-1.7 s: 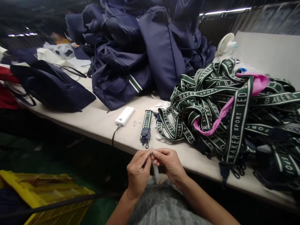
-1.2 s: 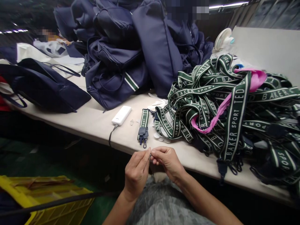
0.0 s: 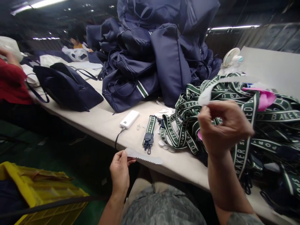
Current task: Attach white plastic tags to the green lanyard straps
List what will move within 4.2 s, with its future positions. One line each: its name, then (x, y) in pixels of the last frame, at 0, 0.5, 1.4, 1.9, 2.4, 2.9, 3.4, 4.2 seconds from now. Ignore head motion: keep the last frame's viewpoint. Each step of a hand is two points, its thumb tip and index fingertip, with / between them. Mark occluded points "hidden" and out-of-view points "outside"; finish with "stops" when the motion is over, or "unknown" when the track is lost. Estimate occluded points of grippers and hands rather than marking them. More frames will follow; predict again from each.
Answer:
white serrated plastic tag: (143, 157) (155, 162) (177, 157) (170, 158) (170, 175) (171, 178) (171, 188) (151, 169)
green lettered lanyard strap: (150, 133) (150, 133) (148, 128) (154, 143) (159, 158) (158, 166) (158, 175) (157, 182)
left hand: (127, 150)/(127, 152) (137, 146)/(138, 148) (149, 131)/(147, 128) (157, 146)/(151, 134) (157, 167)/(151, 151) (154, 163)/(162, 176) unknown
right hand: (204, 108)/(201, 107) (155, 138)/(152, 132) (173, 144)/(168, 149) (164, 148)/(161, 148) (162, 151)/(164, 156) (160, 157)/(155, 156) (159, 156)/(159, 154) (159, 174)/(158, 180)

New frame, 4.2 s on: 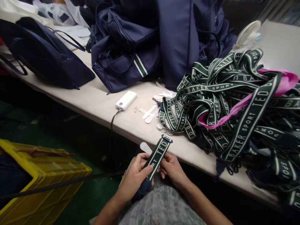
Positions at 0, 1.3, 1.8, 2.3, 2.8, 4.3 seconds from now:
white serrated plastic tag: (148, 151) (149, 153) (157, 158) (158, 153) (159, 150) (160, 152)
green lettered lanyard strap: (154, 162) (155, 157) (161, 157) (162, 160) (162, 159) (166, 153)
left hand: (153, 164)/(150, 159) (155, 160)/(155, 155) (160, 161)/(161, 151) (158, 156)/(159, 154) (156, 150)/(157, 154) (160, 150)/(158, 153)
right hand: (156, 155)/(155, 160) (157, 161)/(158, 163) (160, 163)/(157, 164) (160, 156)/(156, 154) (161, 153)/(158, 154) (162, 154)/(161, 155)

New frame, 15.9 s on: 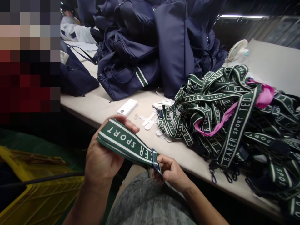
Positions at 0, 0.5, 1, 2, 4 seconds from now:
green lettered lanyard strap: (131, 147) (129, 140) (149, 142) (148, 141) (150, 146)
left hand: (115, 122)/(123, 119) (114, 103)/(117, 99) (128, 126)/(125, 123) (130, 134)/(126, 129) (139, 134)/(152, 134)
right hand: (162, 178)/(156, 170) (156, 175)/(152, 175) (172, 147)/(168, 153) (174, 144)/(178, 148) (154, 152)/(150, 148)

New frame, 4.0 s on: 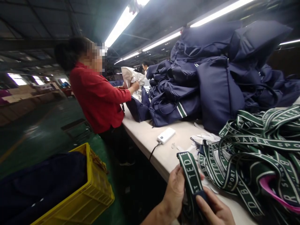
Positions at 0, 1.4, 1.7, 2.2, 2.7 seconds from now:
green lettered lanyard strap: (193, 184) (176, 171) (175, 170) (183, 171) (179, 174)
left hand: (184, 165)/(195, 170) (177, 161)/(178, 160) (178, 163)/(177, 161) (180, 166)/(184, 168) (178, 162)/(175, 158)
right hand: (197, 195)/(191, 187) (187, 195)/(185, 183) (196, 191)/(191, 188) (190, 186)/(190, 193) (198, 197)/(195, 215)

